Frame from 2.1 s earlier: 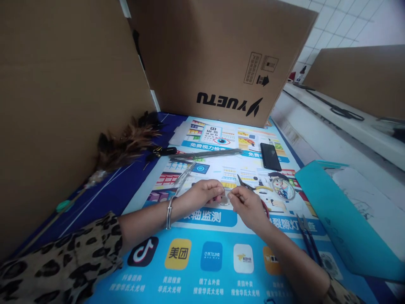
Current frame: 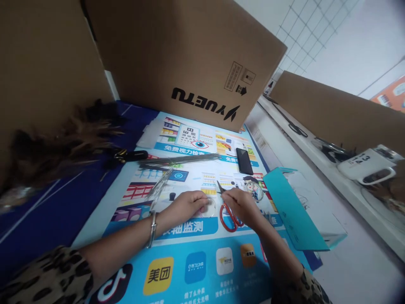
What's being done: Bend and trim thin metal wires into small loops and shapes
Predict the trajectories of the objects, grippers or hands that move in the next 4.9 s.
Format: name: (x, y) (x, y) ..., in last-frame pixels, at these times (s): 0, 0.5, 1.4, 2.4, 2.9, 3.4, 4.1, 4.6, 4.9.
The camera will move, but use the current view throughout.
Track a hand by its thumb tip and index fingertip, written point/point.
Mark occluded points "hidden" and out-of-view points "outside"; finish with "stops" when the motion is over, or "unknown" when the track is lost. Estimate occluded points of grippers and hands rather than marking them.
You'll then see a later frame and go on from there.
left hand: (209, 200)/(205, 210) (213, 196)/(211, 201) (210, 194)/(211, 200) (211, 199)/(215, 203) (209, 194)/(208, 209) (210, 195)/(206, 210) (213, 202)/(206, 215) stops
right hand: (226, 195)/(225, 202) (218, 201)/(217, 206) (219, 199)/(220, 205) (221, 199)/(218, 201) (222, 199)/(222, 212) (222, 200)/(222, 213) (218, 203)/(217, 211) stops

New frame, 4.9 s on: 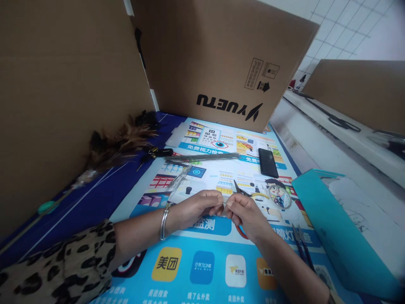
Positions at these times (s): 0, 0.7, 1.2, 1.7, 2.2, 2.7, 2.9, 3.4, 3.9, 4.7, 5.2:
thin metal wire loop: (225, 206) (229, 198) (227, 200) (225, 203) (225, 202) (223, 201) (223, 201) (224, 201) (223, 203) (221, 201) (217, 203)
left hand: (222, 199)/(215, 211) (225, 196)/(231, 198) (221, 191)/(226, 201) (221, 192)/(222, 203) (221, 191)/(222, 201) (222, 191)/(220, 202) (221, 193)/(220, 203) (220, 190)/(223, 200) (220, 190)/(219, 199) (210, 195)/(208, 193) (206, 207)/(203, 207)
right hand: (228, 202)/(230, 211) (241, 190)/(237, 196) (242, 190)/(237, 199) (239, 191)/(234, 201) (236, 194)/(233, 202) (234, 196)/(232, 205) (234, 196)/(232, 205) (235, 195)/(232, 204) (232, 199)/(230, 204) (231, 200)/(233, 207) (228, 202)/(229, 209)

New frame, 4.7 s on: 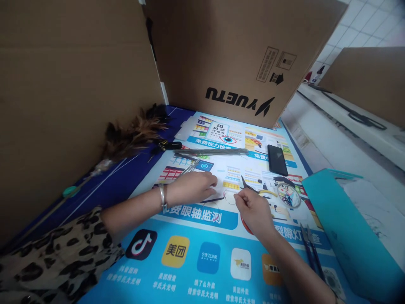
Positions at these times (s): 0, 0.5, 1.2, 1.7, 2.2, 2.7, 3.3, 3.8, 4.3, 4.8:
left hand: (218, 189)/(215, 187) (214, 201)/(211, 201) (212, 204)/(210, 202) (215, 203)/(214, 202) (229, 189)/(227, 199) (226, 190)/(227, 198) (228, 193)/(227, 201) (226, 191)/(227, 199) (228, 194)/(230, 198) (227, 195)/(225, 199)
right hand: (239, 195)/(240, 203) (235, 198)/(236, 205) (234, 201)/(231, 204) (225, 208)/(225, 217) (239, 195)/(238, 203) (235, 195)/(233, 199) (234, 200)/(231, 197) (236, 201)/(233, 204) (235, 203)/(232, 207) (252, 195)/(248, 196)

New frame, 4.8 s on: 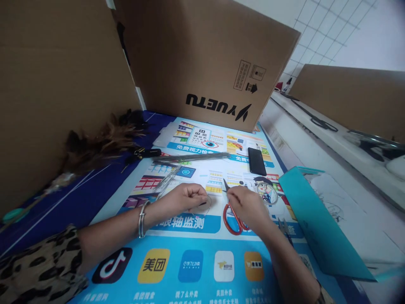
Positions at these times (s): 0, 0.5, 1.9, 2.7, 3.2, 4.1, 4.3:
yellow-handled pliers: (247, 193) (247, 193) (234, 188) (239, 184) (238, 187) (220, 195) (219, 196)
left hand: (208, 199)/(206, 203) (207, 192)/(206, 198) (205, 189)/(206, 193) (203, 190)/(206, 195) (203, 190)/(206, 193) (203, 189)/(206, 190) (202, 193)/(205, 193)
right hand: (232, 196)/(229, 197) (249, 195)/(245, 195) (243, 199)/(237, 182) (242, 187)/(244, 185) (234, 191)/(239, 195) (222, 199)/(226, 197) (220, 200)/(224, 198)

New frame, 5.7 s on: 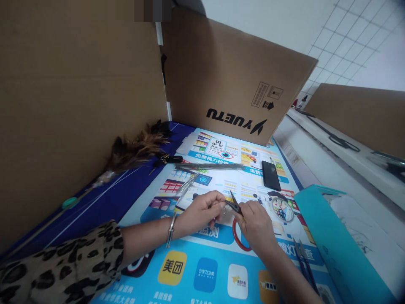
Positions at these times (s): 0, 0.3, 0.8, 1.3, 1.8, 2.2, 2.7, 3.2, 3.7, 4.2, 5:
yellow-handled pliers: (237, 208) (237, 208) (239, 208) (241, 211) (238, 210) (237, 210) (235, 209) (235, 210) (245, 206) (238, 209) (236, 210)
left hand: (225, 204)/(225, 207) (225, 205)/(226, 213) (224, 205)/(225, 208) (220, 203)/(225, 202) (223, 200)/(227, 203) (224, 202)/(228, 205) (223, 202)/(226, 211) (225, 203)/(225, 211) (223, 195)/(224, 204) (225, 204)/(226, 214) (226, 205)/(225, 215)
right hand: (236, 212)/(238, 209) (236, 213)/(239, 208) (236, 212)/(239, 210) (237, 215)/(240, 214) (234, 215)/(239, 215) (234, 214)/(240, 215) (231, 214)/(240, 217) (230, 214)/(239, 218) (242, 210)/(248, 212) (238, 213)/(241, 214) (236, 213)/(240, 215)

